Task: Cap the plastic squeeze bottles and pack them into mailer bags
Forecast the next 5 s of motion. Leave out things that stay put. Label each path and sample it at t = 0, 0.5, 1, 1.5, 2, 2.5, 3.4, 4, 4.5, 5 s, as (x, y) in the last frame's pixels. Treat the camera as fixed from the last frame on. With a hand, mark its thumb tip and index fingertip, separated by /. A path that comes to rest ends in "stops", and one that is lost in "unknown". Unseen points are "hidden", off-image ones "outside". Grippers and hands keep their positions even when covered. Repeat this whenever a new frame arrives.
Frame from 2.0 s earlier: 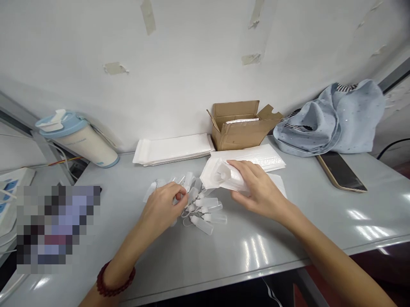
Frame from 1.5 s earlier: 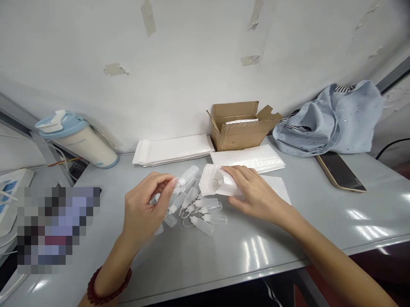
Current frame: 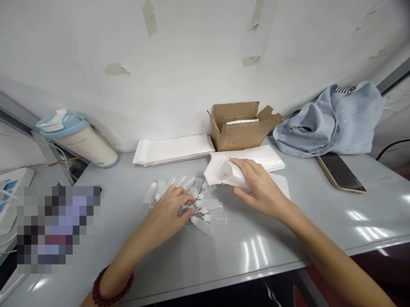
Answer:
white bubble mailer: (241, 176) (242, 181) (239, 193) (239, 204) (239, 206) (238, 201) (243, 194) (252, 195) (261, 153) (251, 157)
small clear squeeze bottle: (208, 203) (201, 203) (203, 194) hidden hidden hidden hidden hidden hidden hidden
left hand: (193, 206)/(195, 207) (186, 200)/(189, 206) (190, 194)/(193, 195) (205, 210)/(220, 212) (211, 213)/(213, 223) (201, 201)/(202, 191) (199, 202)/(208, 187) (203, 200)/(208, 205) (225, 161)/(224, 167) (222, 161)/(221, 160)
right hand: (237, 185)/(228, 162) (235, 191)/(224, 168) (229, 205)/(211, 183) (224, 220)/(204, 194) (221, 224)/(200, 199) (223, 214)/(209, 188) (226, 195)/(213, 188) (227, 198)/(219, 197) (239, 172)/(237, 170) (237, 172)/(234, 162)

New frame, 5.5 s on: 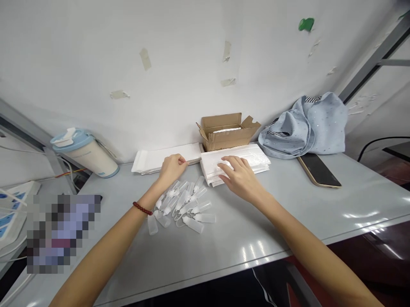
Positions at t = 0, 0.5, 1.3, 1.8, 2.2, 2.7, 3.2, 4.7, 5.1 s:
white bubble mailer: (165, 157) (167, 157) (176, 171) (188, 172) (199, 190) (211, 196) (218, 185) (223, 191) (220, 192)
small clear squeeze bottle: hidden hidden hidden hidden hidden hidden (197, 208) (190, 208) (189, 200)
left hand: (189, 162)/(188, 159) (180, 163)/(179, 157) (177, 184)/(187, 179) (152, 177)/(158, 174) (171, 204)/(181, 194) (193, 202)/(193, 209) (185, 212)/(187, 213) (183, 200)/(182, 205) (180, 196)/(181, 200)
right hand: (222, 172)/(219, 167) (218, 175)/(215, 173) (215, 183)/(210, 173) (228, 175)/(213, 169) (212, 212)/(198, 179) (211, 216)/(195, 190) (226, 200)/(209, 180) (222, 207)/(205, 191) (220, 209)/(204, 193)

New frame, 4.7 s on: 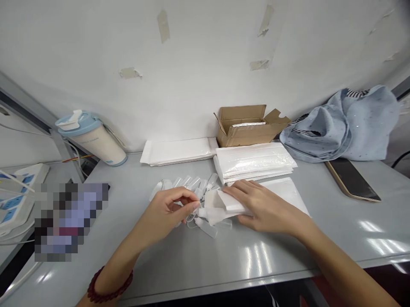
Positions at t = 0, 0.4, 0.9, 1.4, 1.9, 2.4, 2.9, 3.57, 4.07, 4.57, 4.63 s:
white bubble mailer: (256, 201) (252, 202) (253, 207) (254, 193) (253, 195) (253, 195) (253, 201) (244, 212) (242, 196) stops
small clear squeeze bottle: (209, 213) (208, 204) hidden hidden hidden hidden hidden hidden hidden hidden hidden
small clear squeeze bottle: (222, 223) (222, 223) (222, 223) (222, 223) (221, 221) (213, 212) (216, 203) hidden hidden hidden hidden
small clear squeeze bottle: (208, 228) (208, 228) (208, 228) (208, 228) (208, 228) (208, 228) (208, 228) (208, 228) (208, 228) (209, 249) (209, 251)
left hand: (200, 202)/(199, 208) (197, 198)/(198, 201) (210, 213)/(221, 215) (203, 218)/(207, 222) (203, 221)/(207, 225) (190, 206)/(189, 214) (204, 202)/(206, 206) (210, 211)/(215, 222) (187, 222)/(192, 223) unknown
right hand: (241, 213)/(222, 193) (239, 215)/(222, 195) (232, 219)/(218, 199) (240, 202)/(228, 180) (238, 206)/(226, 182) (239, 206)/(226, 184) (238, 210)/(221, 189) (230, 225)/(212, 196) (240, 206)/(224, 181) (240, 203)/(225, 179) (240, 203)/(225, 179)

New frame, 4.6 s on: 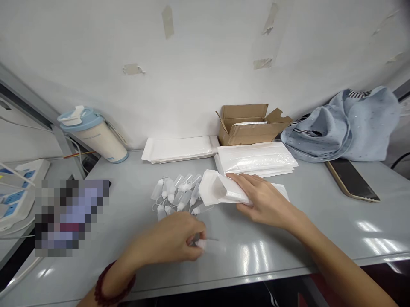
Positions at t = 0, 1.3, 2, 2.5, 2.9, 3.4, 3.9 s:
white bubble mailer: (242, 191) (241, 202) (239, 216) (235, 209) (227, 206) (243, 197) (272, 195)
left hand: (196, 248)/(199, 251) (202, 199)/(199, 189) (210, 214)/(203, 222) (204, 207)/(200, 214) (195, 190)/(187, 211) (212, 215)/(212, 201) (214, 195)/(212, 204)
right hand: (241, 200)/(227, 177) (238, 213)/(219, 189) (225, 227)/(210, 203) (229, 218)/(214, 195) (225, 210)/(208, 195) (231, 202)/(217, 194) (246, 205)/(242, 200)

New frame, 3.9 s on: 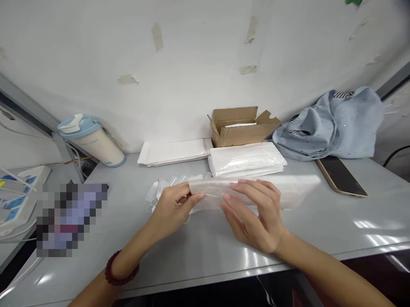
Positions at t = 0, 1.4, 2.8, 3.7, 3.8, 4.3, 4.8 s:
white bubble mailer: (252, 191) (252, 153) (247, 153) stops
white bubble mailer: (174, 151) (175, 150) (192, 194) (209, 216) (212, 214) (221, 212) (223, 201)
left hand: (203, 193)/(202, 203) (188, 153)/(187, 147) (146, 171)/(152, 172) (180, 195)/(185, 190) (184, 202)/(189, 193) (195, 221)/(194, 229) (167, 186)/(159, 184)
right hand: (231, 201)/(225, 196) (237, 176)/(236, 157) (228, 200)/(211, 197) (209, 251)/(197, 193) (212, 241)/(196, 195) (219, 232)/(196, 197) (224, 213)/(205, 187)

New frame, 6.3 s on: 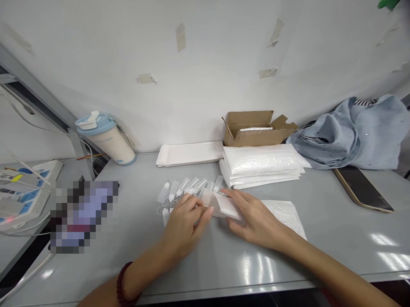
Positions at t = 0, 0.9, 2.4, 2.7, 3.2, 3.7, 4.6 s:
white bubble mailer: (252, 214) (260, 216) (255, 215) (254, 215) (258, 219) (259, 221) (253, 222)
small clear squeeze bottle: (174, 190) (182, 185) hidden hidden hidden hidden hidden
small clear squeeze bottle: (163, 194) hidden (170, 183) (200, 207) hidden hidden hidden
left hand: (210, 212)/(213, 222) (178, 181)/(174, 176) (174, 185)/(173, 182) (199, 213)/(200, 206) (211, 221)/(222, 223) (216, 223)/(219, 236) (213, 232)/(216, 249)
right hand: (231, 218)/(219, 192) (237, 229)/(220, 191) (234, 225)/(218, 191) (235, 225)/(217, 191) (230, 233)/(212, 196) (230, 236)/(212, 198) (229, 242)/(209, 204)

